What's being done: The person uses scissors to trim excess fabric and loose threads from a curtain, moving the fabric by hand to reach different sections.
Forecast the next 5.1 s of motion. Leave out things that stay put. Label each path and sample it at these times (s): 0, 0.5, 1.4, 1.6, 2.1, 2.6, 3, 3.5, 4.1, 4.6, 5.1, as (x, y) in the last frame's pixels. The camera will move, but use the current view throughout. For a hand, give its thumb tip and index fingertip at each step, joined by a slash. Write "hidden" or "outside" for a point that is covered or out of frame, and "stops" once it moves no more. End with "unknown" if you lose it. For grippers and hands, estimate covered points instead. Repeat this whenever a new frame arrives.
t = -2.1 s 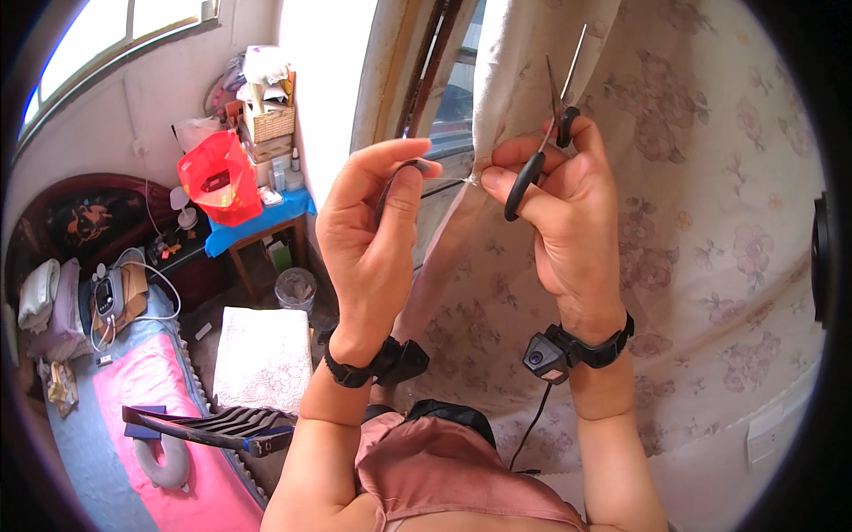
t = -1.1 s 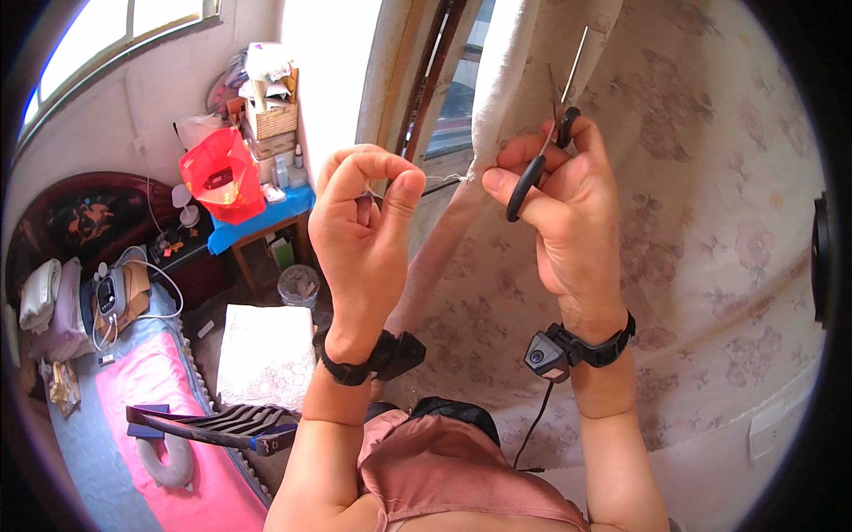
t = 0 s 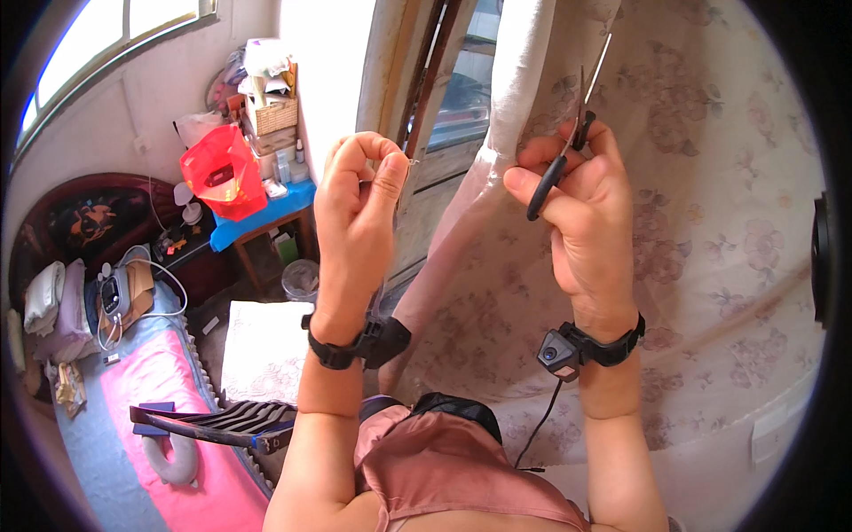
black-handled scissors: (578, 120) (607, 143) (601, 144) (597, 151) (631, 276) (699, 473) (682, 484) (669, 425) (704, 415) (709, 417) (729, 396)
floral curtain: (639, 239) (636, 246) (642, 259) (641, 258) (617, 246) (617, 246) (617, 236) (603, 186) (553, 148) (563, 174) (570, 179)
gray ribbon: (379, 293) (292, 232) (261, 171) hidden hidden hidden hidden hidden hidden hidden hidden
gray ribbon: hidden hidden hidden hidden hidden hidden (649, 369) (649, 369) (649, 369) (649, 369) (667, 376)
left hand: (395, 152)/(395, 163) (294, 130)/(288, 140) (261, 111)/(271, 122) (260, 88)/(294, 95) (314, 100)/(346, 89) (611, 365)/(624, 352) (629, 305)/(624, 236) (626, 319)/(624, 284) (654, 296)/(650, 292) (689, 320)/(684, 307) (698, 335)/(696, 320)
right hand: (514, 175)/(555, 133) (551, 176)/(588, 143) (544, 178)/(579, 149) (549, 182)/(584, 153) (611, 304)/(631, 274) (693, 445)/(706, 460) (672, 463)/(685, 471) (661, 417)/(682, 419) (671, 392)/(702, 399) (676, 382)/(715, 392) (699, 379)/(725, 383)

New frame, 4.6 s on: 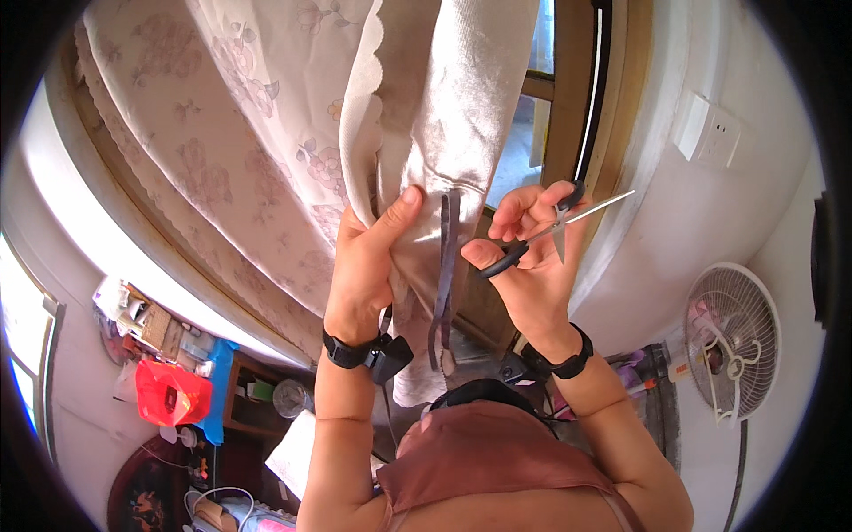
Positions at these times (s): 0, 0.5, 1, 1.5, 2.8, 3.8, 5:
black-handled scissors: (558, 225) (559, 182) (490, 60) (457, 59) (577, 200) (493, 237) (488, 223)
floral curtain: (306, 173) (311, 172) (313, 168) (294, 161) (321, 136) (321, 140) (315, 142)
gray ribbon: (447, 259) (475, 238) (450, 195) (408, 172) (477, 162) (476, 175) (475, 176)
left hand: (409, 192)/(414, 179) (425, 196)/(428, 176) (440, 226)/(419, 167) (395, 198)/(382, 152) (455, 134)/(446, 114) (456, 141)/(443, 116) (451, 137)/(450, 123)
right hand: (459, 250)/(538, 196) (488, 217)/(541, 175) (450, 150)/(477, 79) (404, 127)/(449, 59) (611, 314)/(505, 239) (558, 321)/(460, 315) (550, 309)/(458, 296)

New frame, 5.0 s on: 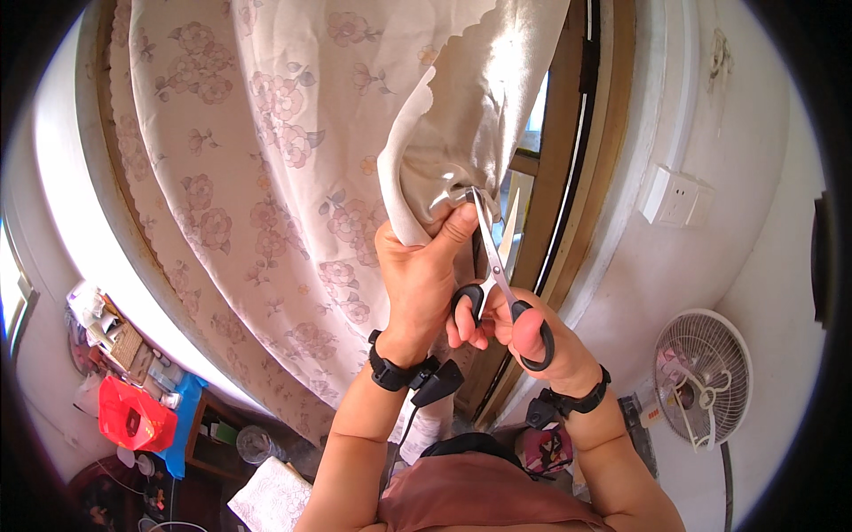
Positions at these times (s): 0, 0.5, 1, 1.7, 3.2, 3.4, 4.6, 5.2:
black-handled scissors: (498, 273) (497, 273) (518, 246) (583, 175) (591, 166) (561, 178) (545, 194) (609, 176)
floral curtain: (319, 193) (326, 190) (335, 182) (350, 182) (348, 188) (351, 184) stops
gray ribbon: (478, 239) (482, 243) (493, 225) (512, 247) (525, 264) (524, 261) (532, 265) (530, 251)
left hand: (469, 206)/(467, 195) (478, 208)/(477, 215) (478, 199)/(477, 198) (503, 219)/(497, 203) (508, 219)/(501, 204) (511, 218)/(505, 204) (513, 209)/(511, 201) (512, 210)/(506, 201)
right hand: (548, 328)/(465, 333) (538, 330)/(472, 328) (534, 325)/(479, 310) (530, 211)/(544, 199) (549, 186)/(594, 151) (536, 202)/(578, 157) (540, 215)/(571, 179) (564, 187)/(589, 166)

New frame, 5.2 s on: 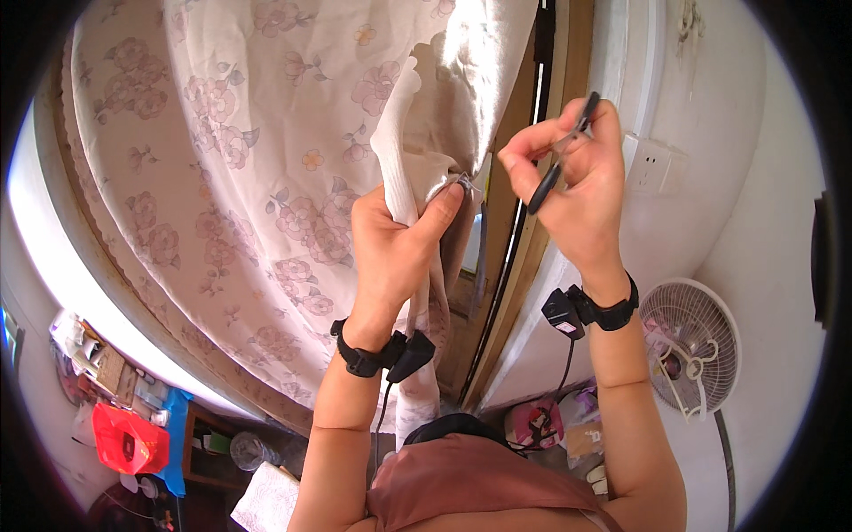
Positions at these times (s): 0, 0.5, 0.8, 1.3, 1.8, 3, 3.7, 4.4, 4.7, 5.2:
black-handled scissors: (566, 144) (568, 136) (558, 169) (474, 235) (474, 229) (469, 240) (473, 240) (487, 214) (510, 224) (480, 254)
gray ribbon: (482, 233) (480, 227) (477, 217) (451, 212) (450, 209) (468, 197) (470, 199) (460, 202) (476, 202) (471, 202)
left hand: (457, 190)/(451, 180) (461, 190)/(457, 182) (445, 179)/(445, 177) (434, 169)/(432, 168) (435, 175)/(436, 170) (429, 172)/(432, 173) (433, 174)/(436, 180) (449, 191)/(454, 206) (445, 181)/(446, 186) (438, 181)/(435, 170)
right hand: (514, 160)/(542, 135) (508, 156)/(551, 117) (552, 209)/(513, 210) (516, 263)/(456, 321) (505, 248)/(455, 316) (500, 276)/(459, 315) (505, 275)/(462, 319) (504, 265)/(464, 262) (551, 274)/(474, 281) (537, 297)/(450, 327)

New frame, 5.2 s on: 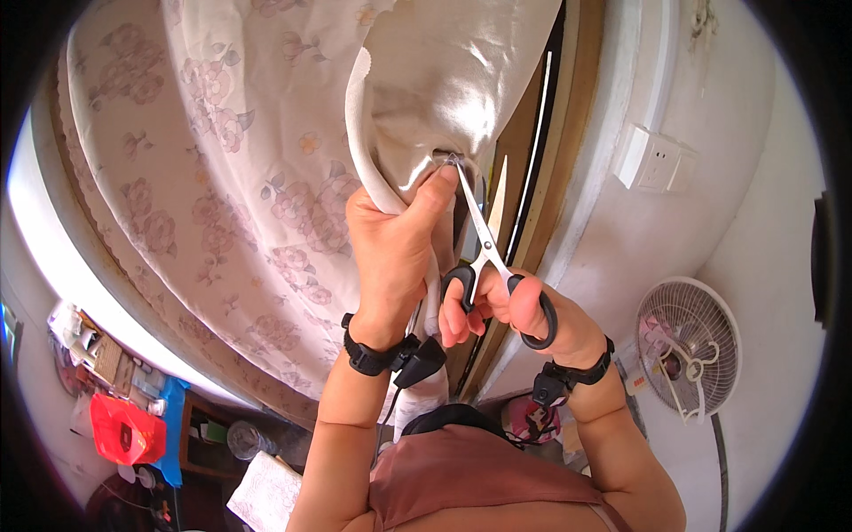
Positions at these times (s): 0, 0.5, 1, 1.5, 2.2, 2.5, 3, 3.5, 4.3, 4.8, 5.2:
black-handled scissors: (489, 247) (488, 255) (486, 257) (490, 252) (581, 129) (577, 133) (594, 165) (578, 171) (568, 202) (566, 199) (581, 192)
floral curtain: (280, 170) (279, 173) (278, 175) (272, 185) (274, 189) (272, 192) (274, 191) (274, 193) (278, 194) (281, 189) (283, 181)
gray ribbon: (479, 193) (478, 196) (476, 199) (462, 226) (496, 259) (490, 261) (482, 210) (485, 269) (477, 263) (477, 272) (491, 257)
left hand: (445, 170)/(442, 158) (442, 177)/(439, 161) (438, 184)/(436, 167) (444, 197)/(441, 187) (474, 215)/(468, 192) (467, 215)/(463, 193) (444, 208)/(448, 195) (440, 211)/(443, 197) (450, 219)/(446, 203) (457, 221)/(459, 208) (445, 208)/(451, 192)
right hand: (551, 295)/(454, 323) (538, 304)/(457, 344) (541, 302)/(456, 349) (511, 328)/(460, 328) (502, 185)/(509, 183) (514, 183)/(549, 149) (516, 195)/(553, 174) (501, 224)/(538, 193) (500, 228)/(561, 191) (495, 225)/(558, 198) (504, 220)/(547, 190)

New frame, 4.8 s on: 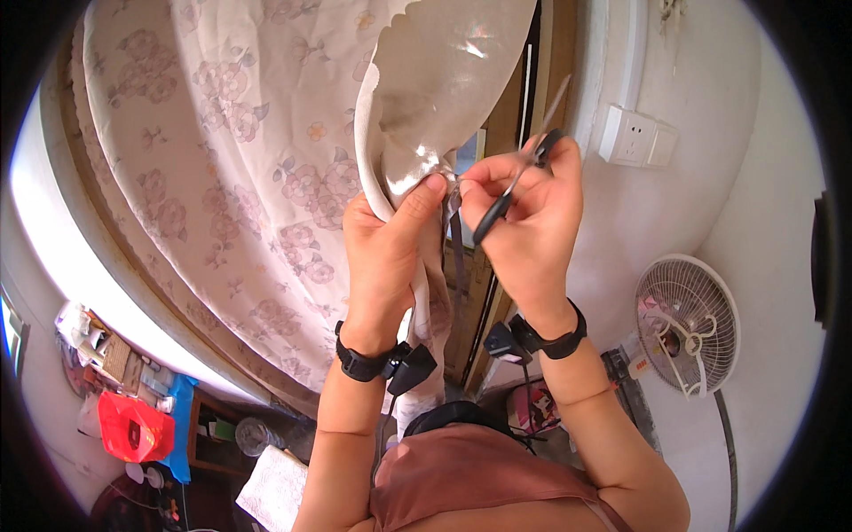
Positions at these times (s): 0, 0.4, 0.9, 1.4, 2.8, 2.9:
black-handled scissors: (528, 157) (544, 152) (631, 165) (593, 171) (580, 183) (579, 182)
floral curtain: (288, 162) (289, 156) (288, 155) (304, 154) (393, 198) (393, 198)
gray ribbon: (455, 226) (468, 213) (535, 223) (521, 206) (521, 262) (520, 261)
left hand: (435, 181)/(437, 172) (424, 170)/(430, 159) (409, 167)/(415, 157) (460, 191)/(442, 169) (495, 249)/(494, 252) (493, 256)/(492, 258)
right hand: (468, 184)/(520, 156) (477, 180)/(514, 153) (555, 169)/(581, 157) (536, 186)/(565, 173) (537, 209)/(566, 191) (541, 201)/(571, 187)

